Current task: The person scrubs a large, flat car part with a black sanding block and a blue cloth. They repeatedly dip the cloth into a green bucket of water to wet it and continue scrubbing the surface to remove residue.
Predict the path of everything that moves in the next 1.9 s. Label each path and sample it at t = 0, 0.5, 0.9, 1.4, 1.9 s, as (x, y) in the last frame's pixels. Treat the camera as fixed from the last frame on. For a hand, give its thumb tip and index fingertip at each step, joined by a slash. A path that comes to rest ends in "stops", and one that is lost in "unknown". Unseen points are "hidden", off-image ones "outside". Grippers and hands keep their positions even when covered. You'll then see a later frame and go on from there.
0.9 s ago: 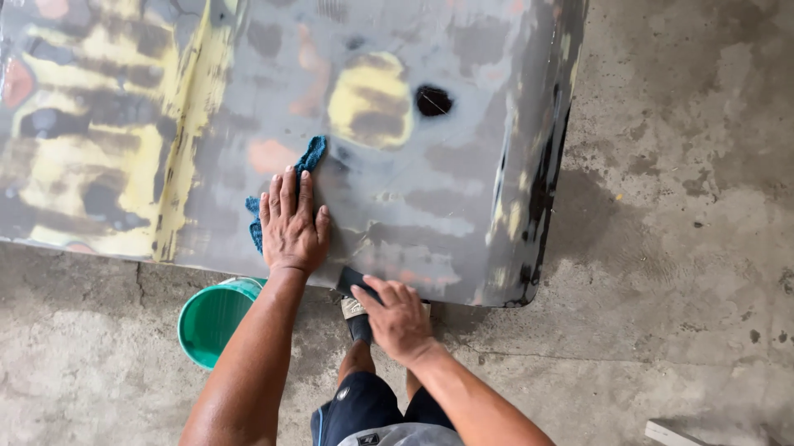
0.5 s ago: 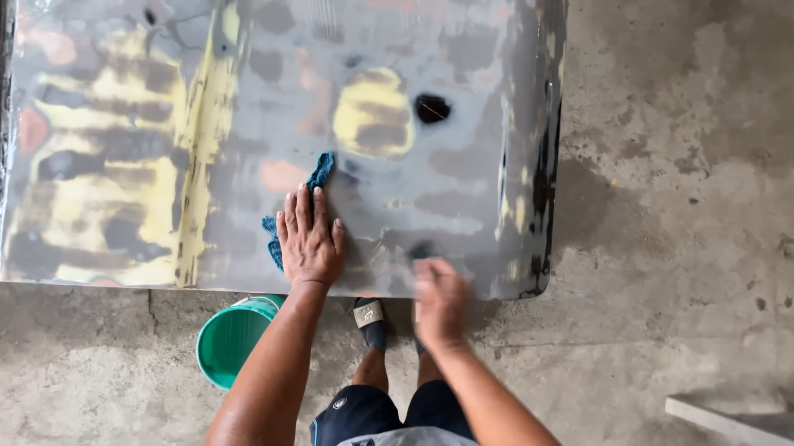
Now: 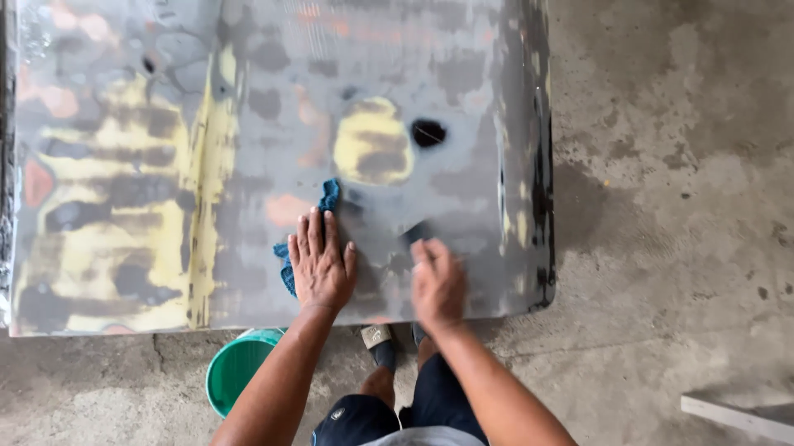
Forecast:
blue cloth: (309, 234) (307, 176) (299, 124) (301, 111) (301, 107)
black sanding block: (421, 240) (375, 236) (418, 119) (366, 117) (351, 97)
left hand: (347, 240)/(322, 207) (342, 171)/(316, 141) (339, 123)/(313, 93) (337, 111)/(309, 80) (338, 107)/(314, 79)
right hand: (425, 262)/(421, 239) (403, 248)/(387, 236) (426, 148)/(417, 137) (387, 131)/(374, 118) (379, 95)/(364, 81)

